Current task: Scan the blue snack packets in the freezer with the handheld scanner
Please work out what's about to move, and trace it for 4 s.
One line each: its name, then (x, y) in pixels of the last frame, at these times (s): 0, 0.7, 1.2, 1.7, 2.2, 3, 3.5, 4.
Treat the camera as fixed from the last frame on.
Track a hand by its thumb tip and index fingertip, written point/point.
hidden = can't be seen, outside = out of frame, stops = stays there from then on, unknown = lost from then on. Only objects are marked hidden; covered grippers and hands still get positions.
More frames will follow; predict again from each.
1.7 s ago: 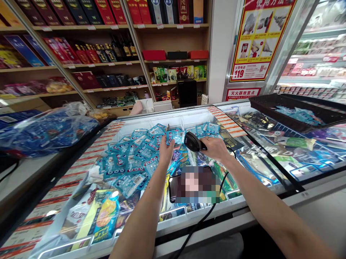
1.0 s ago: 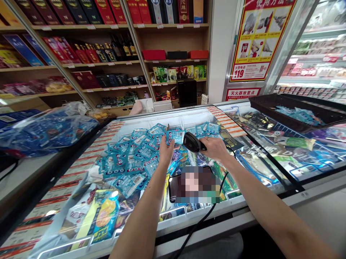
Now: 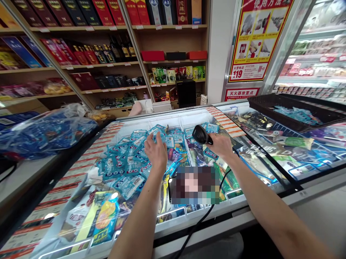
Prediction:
black handheld barcode scanner: (202, 135) (202, 135) (202, 134) (200, 136) (199, 138) (195, 142) (195, 142) (197, 139)
blue snack packet: (190, 133) (190, 133) (187, 131) (185, 132) (179, 133) (178, 137) stops
left hand: (166, 143)/(161, 133) (183, 143)/(184, 137) (187, 137)/(184, 141) (188, 134)/(179, 133) (174, 136)/(172, 135) (173, 139)/(172, 137) stops
right hand: (207, 143)/(209, 137) (207, 142)/(209, 137) (208, 141)/(209, 135) (206, 143)/(208, 138) (205, 145)/(206, 138) (203, 148)/(202, 142) (202, 148)/(202, 143) (204, 146)/(205, 140)

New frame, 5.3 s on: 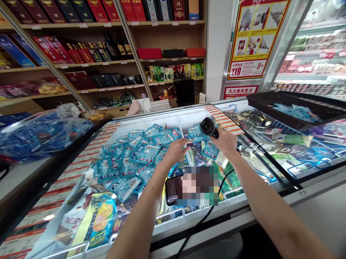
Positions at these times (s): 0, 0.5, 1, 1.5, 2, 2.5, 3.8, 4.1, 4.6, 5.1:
black handheld barcode scanner: (209, 128) (211, 127) (208, 128) (196, 138) (193, 141) (192, 144) (201, 134) (206, 130) stops
blue snack packet: (210, 150) (210, 150) (195, 148) (175, 139) (174, 139) (173, 140) (171, 136) (172, 134) hidden hidden
left hand: (190, 147)/(194, 143) (198, 151)/(198, 152) (192, 151)/(188, 143) (173, 143)/(171, 136) (172, 143)/(171, 135) (172, 143)/(171, 135) (172, 145)/(176, 140) (174, 143)/(174, 138) (189, 143)/(191, 135) (187, 142)/(184, 144)
right hand: (213, 136)/(217, 132) (214, 134)/(218, 131) (212, 136)/(216, 133) (203, 145)/(204, 138) (202, 147)/(201, 141) (200, 148)/(200, 143) (207, 141)/(209, 136) (211, 137)/(215, 133) stops

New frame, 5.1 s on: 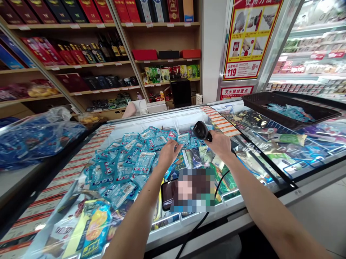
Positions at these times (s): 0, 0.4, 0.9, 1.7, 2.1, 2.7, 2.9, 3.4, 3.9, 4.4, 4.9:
black handheld barcode scanner: (202, 132) (201, 133) (199, 135) (190, 143) (189, 145) (188, 145) (188, 145) (198, 136) stops
blue snack packet: (185, 140) (182, 141) (183, 142) (171, 139) (171, 139) (171, 140) (170, 140) (166, 136) hidden hidden hidden
left hand: (183, 145)/(180, 147) (179, 146)/(174, 142) (178, 146)/(172, 142) (167, 143)/(166, 136) (167, 144)/(166, 135) (167, 144)/(167, 136) (167, 144)/(167, 136) (177, 147)/(179, 138) (183, 151)/(183, 150) (184, 153)/(188, 148) (184, 152)/(184, 141)
right hand: (206, 140)/(210, 136) (206, 141)/(210, 137) (204, 142)/(208, 138) (198, 149)/(199, 142) (197, 150)/(197, 145) (197, 149)/(196, 144) (196, 149)/(196, 144) (204, 142)/(205, 137) (203, 143)/(205, 138) stops

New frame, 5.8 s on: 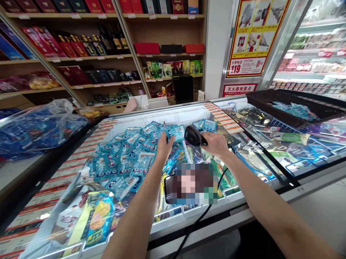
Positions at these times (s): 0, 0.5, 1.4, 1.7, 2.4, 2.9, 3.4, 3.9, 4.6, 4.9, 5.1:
black handheld barcode scanner: (194, 137) (193, 137) (193, 138) (197, 134) (217, 122) (225, 119) (228, 117) (222, 119) (214, 125) (203, 136) (200, 138)
blue snack packet: (176, 133) (177, 134) (176, 134) (177, 134) (170, 129) hidden hidden hidden hidden hidden hidden
blue snack packet: hidden hidden hidden hidden (208, 135) (208, 135) (210, 131) (204, 132) (185, 129) (179, 134) (180, 136)
left hand: (174, 136)/(172, 136) (175, 137)/(172, 137) (175, 137)/(172, 134) (175, 138)/(169, 129) (180, 142)/(185, 141) (182, 135)/(183, 133) (213, 127)/(207, 118) (207, 138)/(205, 126) (184, 133)/(181, 125) (175, 138)/(173, 130) (176, 139)/(175, 131)
right hand: (202, 143)/(202, 137) (202, 143)/(201, 137) (201, 144)/(201, 138) (204, 140)/(204, 134) (220, 130)/(225, 125) (227, 127)/(232, 126) (229, 125)/(233, 124) (225, 127)/(229, 126) (218, 134)/(222, 130) (211, 142)/(211, 137) (208, 145)/(207, 139)

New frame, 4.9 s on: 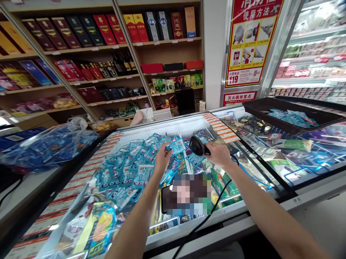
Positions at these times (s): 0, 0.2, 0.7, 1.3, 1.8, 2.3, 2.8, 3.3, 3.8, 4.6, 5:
black handheld barcode scanner: (198, 147) (195, 149) (192, 152) (192, 152) (198, 147) (202, 143) (202, 143) (202, 143) (202, 143) (194, 151) (192, 152)
blue snack packet: (195, 158) (195, 158) (195, 158) (195, 158) (195, 158) (195, 158) (195, 158) (198, 156) (184, 150) (179, 148) (179, 148)
left hand: (172, 150)/(171, 143) (173, 151)/(172, 144) (172, 152)/(172, 143) (172, 151)/(172, 143) (168, 151)/(166, 143) (171, 154)/(176, 152) (179, 154)/(177, 152) (193, 161)/(188, 156) (177, 155)/(177, 146) (173, 153)/(173, 144) (173, 153)/(174, 144)
right hand: (206, 153)/(206, 147) (203, 155)/(202, 149) (200, 157)/(199, 152) (199, 157)/(199, 151) (204, 153)/(205, 147) (207, 150)/(209, 144) (207, 150)/(209, 144) (207, 151)/(209, 144) (208, 151)/(210, 144) (202, 157)/(201, 151) (201, 157)/(200, 152)

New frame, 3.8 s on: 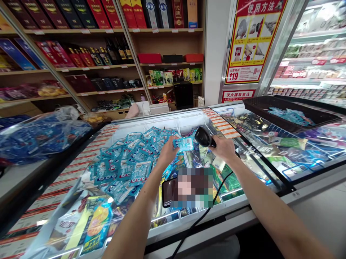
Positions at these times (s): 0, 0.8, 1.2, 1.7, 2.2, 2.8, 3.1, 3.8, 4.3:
black handheld barcode scanner: (204, 137) (195, 146) (194, 146) (194, 147) (194, 147) (211, 134) (212, 134) stops
blue snack packet: (184, 145) (179, 142) (179, 142) (179, 142) (179, 142) (178, 140) (177, 138) hidden hidden
left hand: (179, 149)/(178, 140) (174, 147)/(175, 138) (174, 147)/(175, 138) (174, 147)/(174, 138) (174, 147)/(174, 137) (178, 148)/(180, 142) (182, 149)/(179, 141) (200, 141)/(193, 143) (202, 142)/(198, 145)
right hand: (210, 145)/(212, 139) (204, 151)/(203, 146) (203, 152)/(202, 146) (203, 152)/(201, 146) (203, 152)/(202, 146) (214, 142)/(218, 138) (215, 141)/(219, 137) stops

